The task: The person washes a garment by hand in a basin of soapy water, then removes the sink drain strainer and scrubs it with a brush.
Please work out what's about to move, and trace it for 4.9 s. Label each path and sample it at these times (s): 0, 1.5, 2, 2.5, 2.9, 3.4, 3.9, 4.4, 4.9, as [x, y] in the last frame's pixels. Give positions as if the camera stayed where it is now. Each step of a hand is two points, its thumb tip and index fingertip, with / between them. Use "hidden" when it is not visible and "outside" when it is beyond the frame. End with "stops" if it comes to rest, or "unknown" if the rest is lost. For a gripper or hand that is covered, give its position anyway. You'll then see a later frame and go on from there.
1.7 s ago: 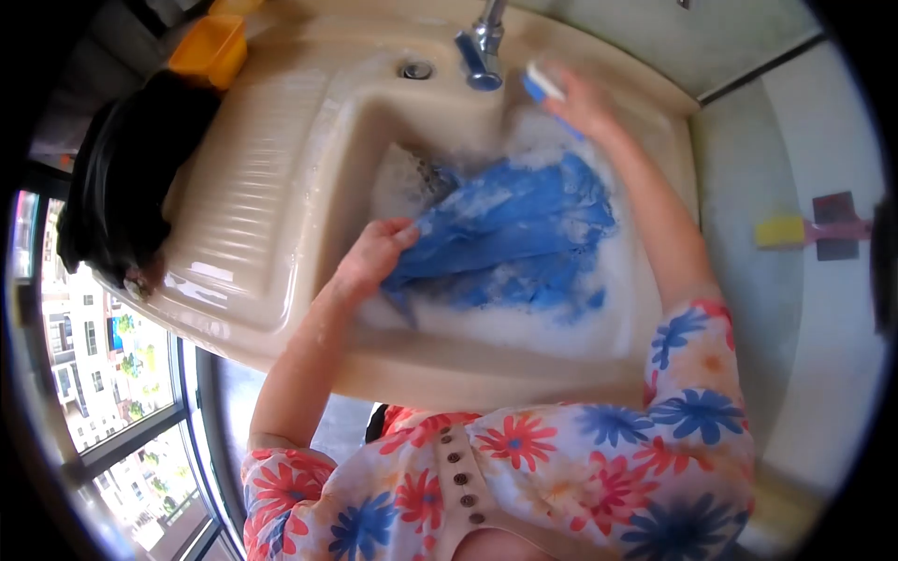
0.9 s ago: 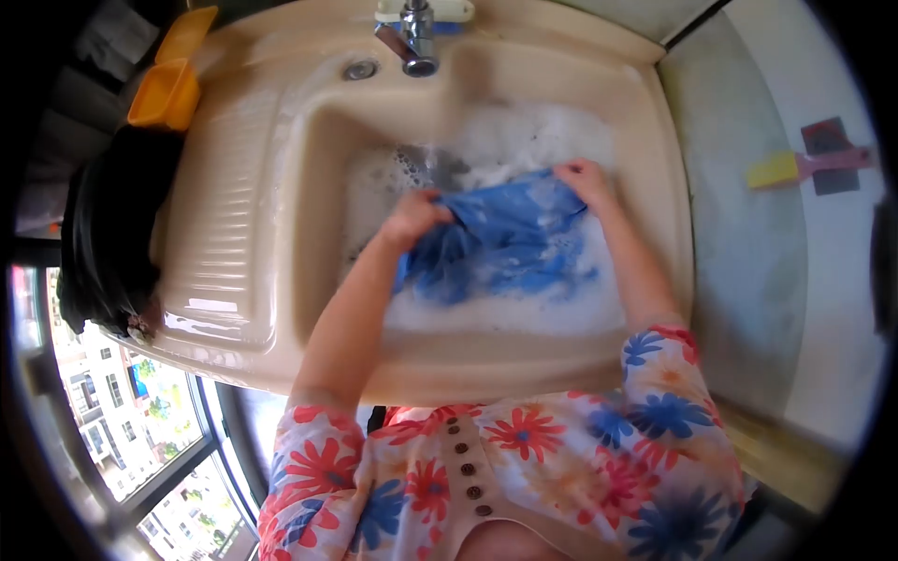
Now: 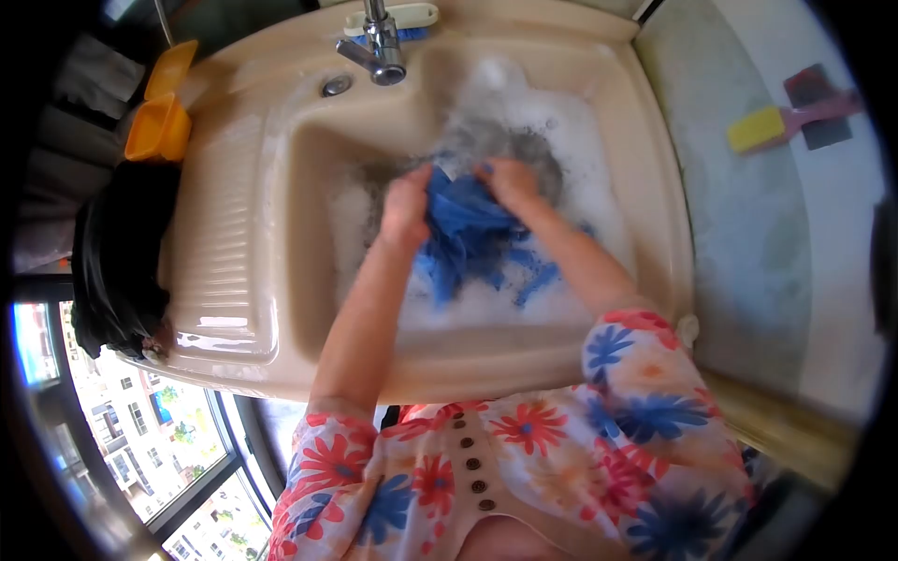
blue garment: [467, 231] [467, 212] [471, 207] [487, 186] [471, 168] [471, 170] [476, 169] [481, 181] [541, 124]
left hand: [425, 173]/[434, 178] [446, 207]/[451, 209] [421, 179]/[413, 167] [458, 239]/[463, 220] [416, 214]/[404, 177] [409, 207]/[401, 199] [442, 204]/[432, 188] [428, 188]/[428, 191] unknown
right hand: [474, 173]/[487, 173] [496, 225]/[506, 214] [527, 146]/[536, 147] [537, 216]/[534, 200] [507, 198]/[511, 154] [556, 156]/[538, 144] [525, 178]/[520, 170] [552, 179]/[547, 181] unknown

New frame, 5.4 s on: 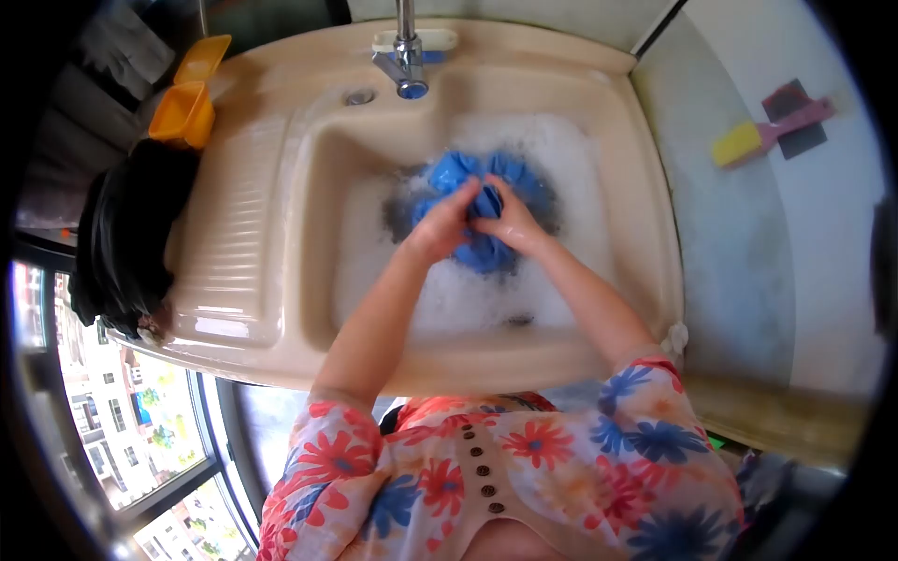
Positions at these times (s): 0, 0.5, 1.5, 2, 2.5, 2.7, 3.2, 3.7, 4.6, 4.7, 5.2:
blue garment: [481, 208] [466, 219] [450, 201] [511, 134] [562, 186] [511, 204] [446, 252] [479, 214] [534, 137] [521, 133] [500, 198]
left hand: [471, 184]/[482, 194] [477, 263]/[478, 226] [419, 253]/[424, 236] [489, 222]/[479, 156] [489, 303]/[533, 287] [449, 264]/[455, 250] [401, 242]/[401, 221] [471, 188]/[475, 141] [538, 74]/[549, 19] [525, 78]/[533, 14] [463, 150]/[516, 159]
right hand: [474, 225]/[489, 181] [510, 220]/[508, 195] [495, 207]/[495, 192] [517, 57]/[515, 39] outside [616, 98]/[624, 93] [538, 231]/[539, 231] [542, 240]/[539, 237] [508, 186]/[495, 75] [489, 165]/[479, 83] [481, 98]/[475, 86]

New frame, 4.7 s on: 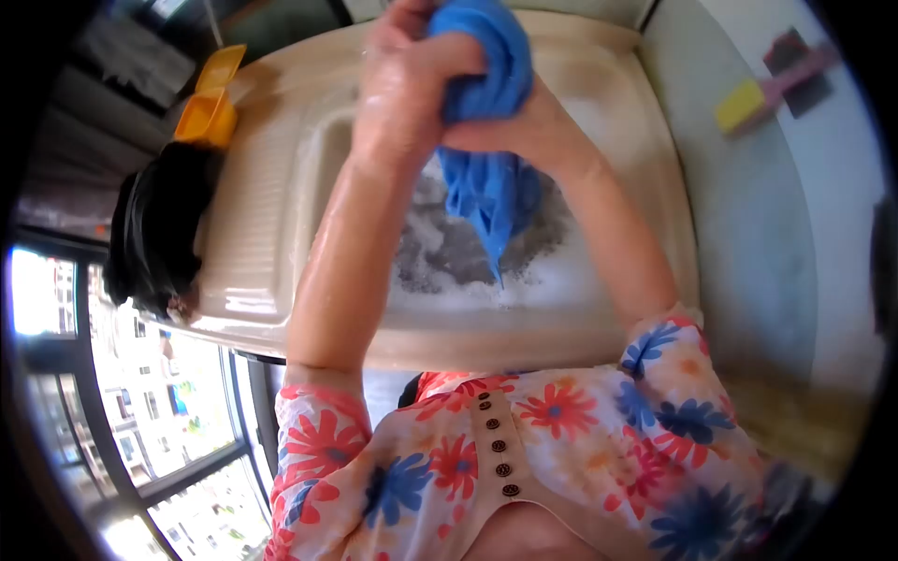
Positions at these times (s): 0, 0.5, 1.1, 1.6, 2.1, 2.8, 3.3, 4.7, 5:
blue garment: [488, 112] [521, 182] [513, 185] [494, 230] [523, 201] [480, 213] [484, 210] [512, 148] [509, 130]
left hand: [477, 56]/outside [463, 137]/[521, 143] [491, 199]/[532, 194] [518, 218]/[500, 205] [454, 152]/[491, 150] [455, 161]/[473, 166] [465, 161]/[484, 170] [505, 224]/[502, 171] [490, 192]/[456, 159]
right hand: [456, 147]/[451, 68] [484, 84]/[481, 73] [535, 59]/[476, 51] [482, 159]/[490, 143] [516, 69]/[473, 60] [449, 112]/[448, 102] [437, 104]/[433, 103] [477, 124]/[476, 124] [472, 117]/[477, 111]

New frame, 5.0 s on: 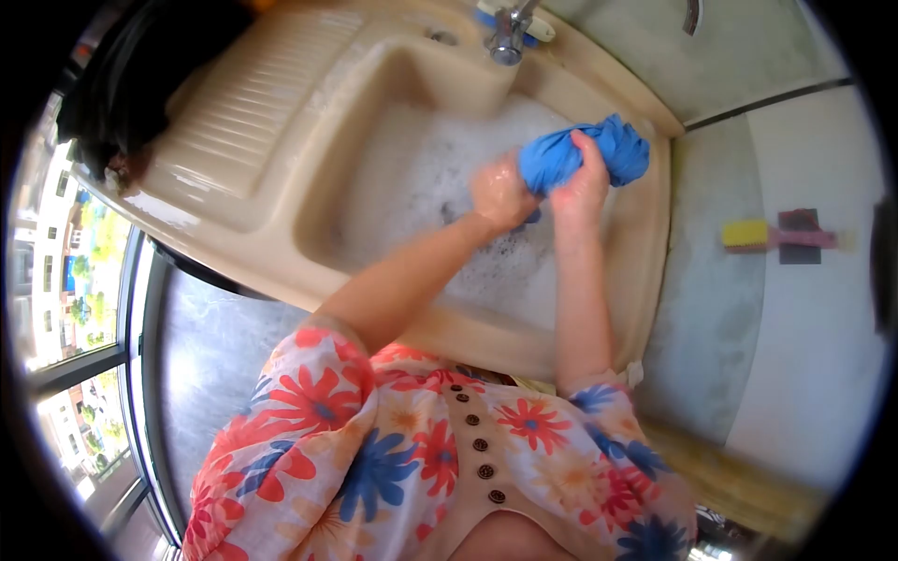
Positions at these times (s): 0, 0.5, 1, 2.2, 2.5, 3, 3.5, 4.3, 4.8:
blue garment: [575, 154] [562, 160] [533, 153] [324, 31] [219, 84] stops
white scrub brush with blue bristles: [515, 22] [515, 22] [515, 22] [515, 22] [515, 22] [515, 22] [515, 22] [496, 23] [519, 26]
left hand: [541, 196]/[524, 152] [508, 109]/[549, 131] [586, 188]/[586, 176] [323, 103]/[324, 76] [187, 118]/[173, 111] [214, 89]/[204, 62] [423, 20]/[398, 6] [447, 81]/[450, 48] [455, 80]/[460, 45]
right hand: [578, 132]/[581, 130] [597, 144]/[581, 134] [571, 157]/[540, 143] [307, 21]/[303, 44] [307, 127]/[313, 95] [426, 69]/[431, 47] [558, 237]/[565, 225] [505, 44]/[509, 24] [535, 50]/[530, 27]

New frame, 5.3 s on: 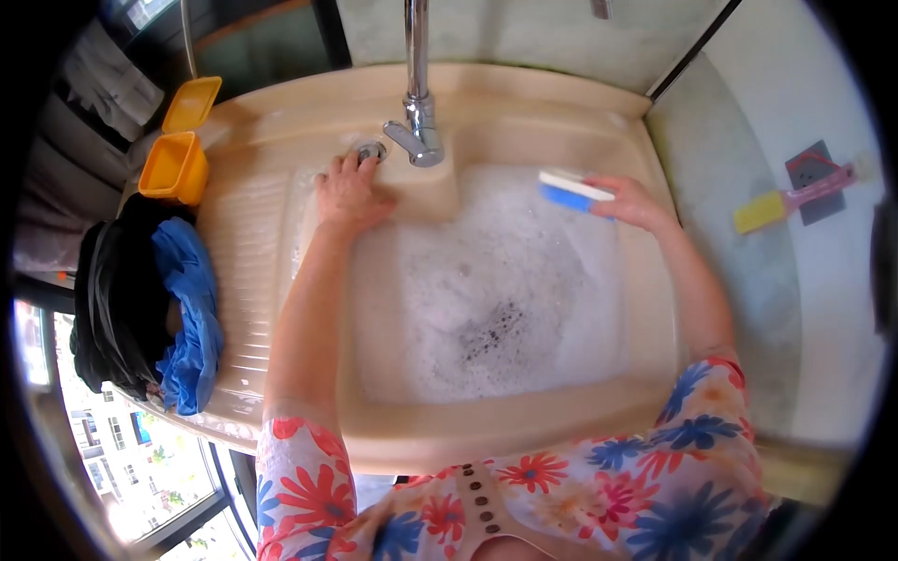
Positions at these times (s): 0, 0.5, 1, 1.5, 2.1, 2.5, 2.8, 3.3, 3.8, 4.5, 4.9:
white scrub brush with blue bristles: [575, 192] [387, 87] [346, 104] stops
round metal drain strainer: hidden hidden hidden hidden hidden hidden hidden hidden hidden [524, 232] [479, 106]
left hand: [385, 202]/[373, 160] [392, 200]/[380, 155] [381, 203]/[372, 160] [391, 203]/[381, 156] [387, 203]/[379, 157] [397, 209]/[382, 159] [462, 266]/[469, 233] [492, 297]/[499, 279] [486, 292]/[488, 279] [464, 238]/[460, 215] [322, 184]/[305, 170]
right hand: [594, 198]/[586, 172] [421, 101]/[412, 79] [554, 122]/[555, 110] [611, 123]/[605, 125] [554, 123]/[558, 111] [541, 220]/[544, 208] [500, 314]/[496, 304] [558, 314]/[557, 309] [563, 314]/[563, 304] [526, 211]/[509, 206] [486, 95]/[492, 102]

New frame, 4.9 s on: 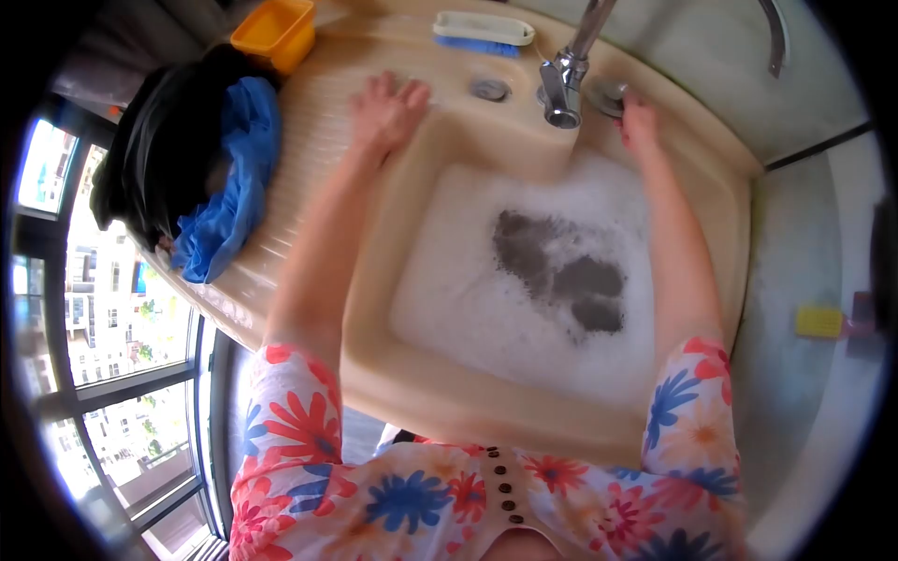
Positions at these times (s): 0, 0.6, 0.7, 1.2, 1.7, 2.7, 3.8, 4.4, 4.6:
round metal drain strainer: [610, 95] [583, 80] stops
left hand: [430, 100]/[415, 81] [519, 161]/[520, 125] [477, 108]/[478, 94] [506, 90]/[503, 88] [482, 87]/[482, 81] [416, 48]/[418, 38] [323, 312]/[328, 276] [436, 124]/[438, 92] [438, 160]/[444, 130]
right hand: [619, 89]/[620, 98] [613, 261]/[613, 247] [618, 295]/[615, 285] [620, 307]/[616, 299] [619, 310]/[615, 303] [624, 318]/[624, 321] [618, 313]/[615, 309] stops

